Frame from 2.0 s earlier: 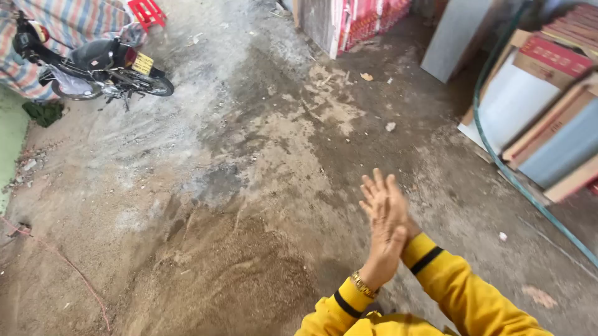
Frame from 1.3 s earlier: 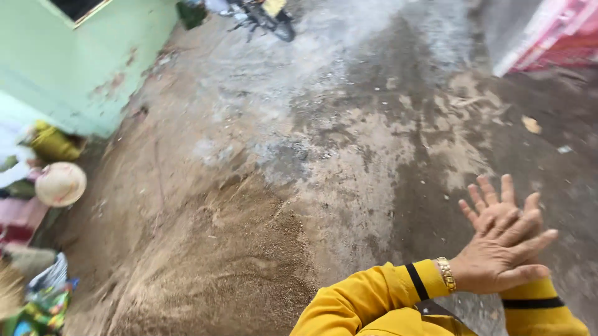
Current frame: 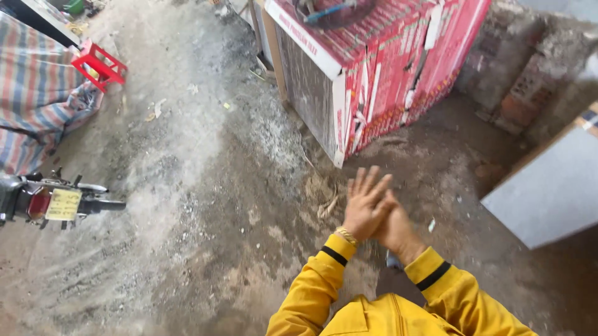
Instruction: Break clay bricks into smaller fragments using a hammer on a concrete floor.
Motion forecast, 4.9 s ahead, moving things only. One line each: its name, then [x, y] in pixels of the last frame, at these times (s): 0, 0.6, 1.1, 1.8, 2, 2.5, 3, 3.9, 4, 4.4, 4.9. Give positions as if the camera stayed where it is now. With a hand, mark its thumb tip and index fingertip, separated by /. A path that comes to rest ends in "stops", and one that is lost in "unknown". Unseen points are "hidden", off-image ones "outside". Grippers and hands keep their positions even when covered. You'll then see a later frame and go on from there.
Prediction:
blue-handled claw hammer: [329, 10] [329, 10] [347, 58] [375, 64] [378, 81] [370, 87] [364, 88] [368, 102] [370, 101] [410, 101] [513, 75]
coil of black wire: [332, 7] [332, 7] [332, 7] [332, 7] [332, 7] [332, 7] [333, 49] [310, 28] [305, 28] [348, 70] [431, 33]
red-handled pliers: hidden hidden [346, 57] [346, 57] [346, 57] [337, 82] [334, 90] stops
left hand: [391, 201]/[388, 177] [390, 182]/[391, 154] [339, 100]/[332, 90] [372, 134]/[367, 137] [367, 119]/[370, 124] [335, 116]/[330, 102] [304, 121]/[282, 123] [306, 113]/[304, 113] [302, 113]/[305, 116] [336, 154]/[348, 159] [393, 139]/[400, 142]
right hand: [391, 191]/[366, 181] [372, 124]/[353, 128] [391, 120]/[378, 117] [376, 109]/[369, 114] [384, 112]/[378, 116] [377, 127]/[372, 135] [373, 133]/[376, 141] [392, 143]/[394, 150] [393, 143]/[397, 150] [445, 143]/[455, 153] [536, 127]/[549, 142]

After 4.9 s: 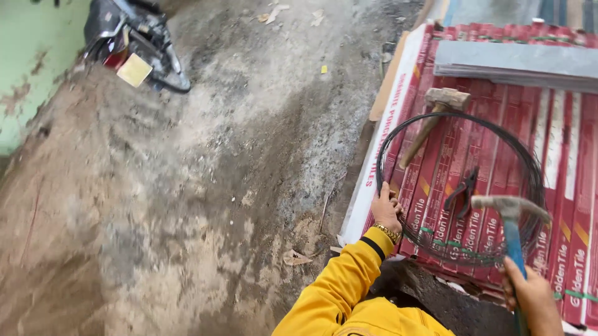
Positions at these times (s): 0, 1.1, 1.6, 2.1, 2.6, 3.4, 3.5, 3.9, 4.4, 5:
blue-handled claw hammer: [514, 245] [430, 209] [278, 253] [151, 285] [134, 258] [66, 185] [75, 169] [64, 149] outside outside
coil of black wire: [461, 187] [396, 207] hidden hidden hidden hidden hidden hidden hidden hidden
left hand: [384, 182]/[388, 188] [394, 223]/[398, 210] [283, 253]/[292, 261] [144, 280]/[150, 277] [126, 250]/[136, 254] [58, 193]/[64, 185] [59, 181]/[69, 173] [43, 160]/[61, 156] outside/[12, 148] outside
right hand: [507, 259]/[505, 276] [429, 244]/[434, 252] [300, 279]/[302, 258] [184, 289]/[191, 278] [156, 266]/[166, 264] [76, 186]/[76, 192] [89, 171]/[88, 176] [82, 153]/[80, 159] outside outside

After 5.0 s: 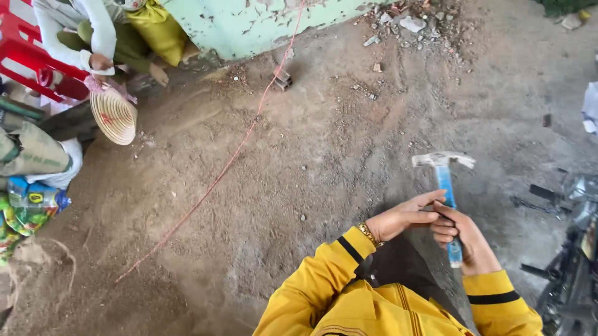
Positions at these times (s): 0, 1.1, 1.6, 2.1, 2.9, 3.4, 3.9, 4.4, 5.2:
blue-handled claw hammer: [447, 194] [375, 92] [417, 172] [457, 117] [443, 42] [432, 33] [388, 57] [372, 60] [378, 45]
grey concrete chunk: [412, 23] [412, 23] [412, 23] [412, 23] [422, 30] [406, 36] [366, 65] [361, 65] [363, 70]
left hand: [433, 213]/[443, 191] [323, 158]/[318, 154] [334, 160]/[328, 154] [360, 134]/[357, 135] [380, 46]/[381, 36] [370, 54]/[369, 44] [374, 68]/[361, 54] [358, 70]/[350, 61] [359, 74]/[350, 67]
right hand: [439, 204]/[439, 213] [366, 107]/[371, 110] [431, 190]/[438, 186] [470, 125]/[469, 124] [437, 51]/[440, 52] [424, 46]/[428, 49] [387, 63]/[391, 67] [376, 66]/[380, 70] [377, 53]/[379, 58]

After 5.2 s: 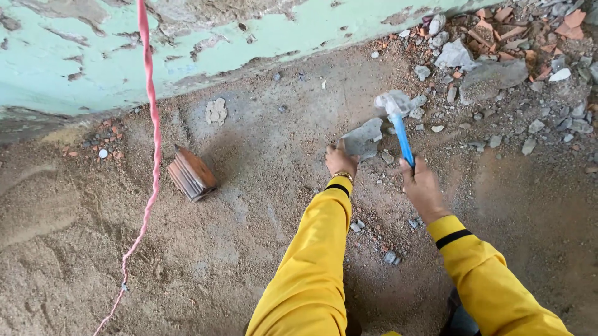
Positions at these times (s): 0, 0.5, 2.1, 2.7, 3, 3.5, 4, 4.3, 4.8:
blue-handled claw hammer: [403, 137] [406, 132] [386, 147] [381, 140] [374, 160] [378, 157] [373, 156] [386, 148] [417, 140]
grey concrete chunk: [363, 139] [360, 148] [363, 150] [362, 149] [364, 147] [363, 150] [359, 153] [360, 151] [361, 125]
left hand: [356, 156]/[339, 136] [353, 155]/[340, 151] [342, 151]/[335, 143] [347, 149]/[337, 140] [347, 149]/[336, 139] [342, 165]/[337, 157] [345, 166]/[335, 155] [353, 173]/[344, 157] [363, 152]/[347, 147]
right hand: [401, 162]/[403, 164] [406, 157]/[407, 163] [393, 167]/[400, 172] [390, 163]/[397, 168] [385, 174]/[393, 177] [389, 174]/[396, 178] [382, 174]/[390, 183] [391, 166]/[389, 181] [415, 157]/[411, 169]

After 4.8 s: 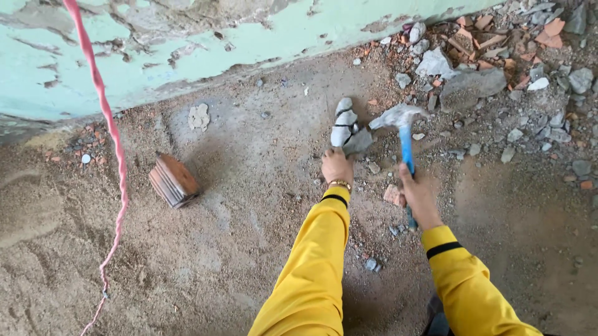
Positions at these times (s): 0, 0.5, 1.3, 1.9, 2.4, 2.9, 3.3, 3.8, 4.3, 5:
blue-handled claw hammer: [406, 147] [385, 142] [380, 151] [383, 147] [394, 149] [402, 152] [398, 153] [383, 142] [392, 130] [395, 130]
ribbed red clay brick: [174, 180] [174, 180] [174, 180] [174, 180] [174, 180] [172, 174] [189, 176] [315, 144] [354, 130] [349, 127]
left hand: [354, 158]/[338, 153] [345, 163]/[341, 150] [345, 168]/[344, 148] [347, 168]/[345, 149] [329, 149]/[318, 128] [204, 174]/[155, 180] [206, 176]/[172, 185] [316, 168]/[294, 133] [345, 150]/[333, 120] [350, 151]/[329, 120]
right hand: [404, 165]/[401, 176] [387, 167]/[397, 174] [388, 172]/[392, 178] [388, 171]/[396, 181] [396, 169]/[401, 180] [403, 174]/[405, 188] [398, 173]/[398, 192] [386, 163]/[393, 174] [393, 158]/[402, 163] [398, 156]/[404, 165]

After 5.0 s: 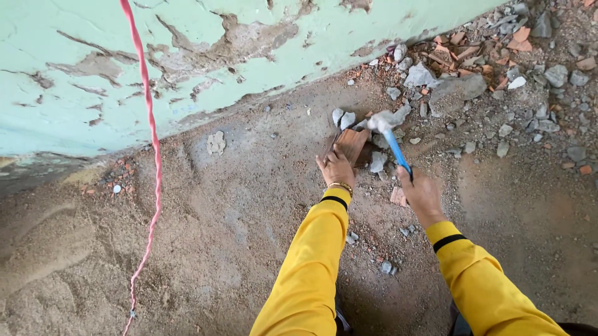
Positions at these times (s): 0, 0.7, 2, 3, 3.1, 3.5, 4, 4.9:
blue-handled claw hammer: [393, 146] [406, 129] [409, 136] [380, 149] [382, 150] [398, 142] [385, 151] [399, 165]
ribbed red clay brick: [349, 146] [349, 148] [352, 141] [316, 144] [316, 144] [358, 148] stops
left hand: [355, 170]/[332, 143] [342, 166]/[334, 146] [349, 168]/[341, 135] [334, 165]/[297, 143] [331, 163]/[296, 143] [348, 150]/[340, 143] [366, 169]/[345, 145] [369, 172]/[343, 146]
right hand: [400, 169]/[407, 177] [406, 158]/[410, 167] [410, 162]/[406, 175] [387, 170]/[391, 185] [389, 171]/[390, 185] [400, 165]/[398, 178] [391, 172]/[398, 184] [406, 185]/[410, 192]

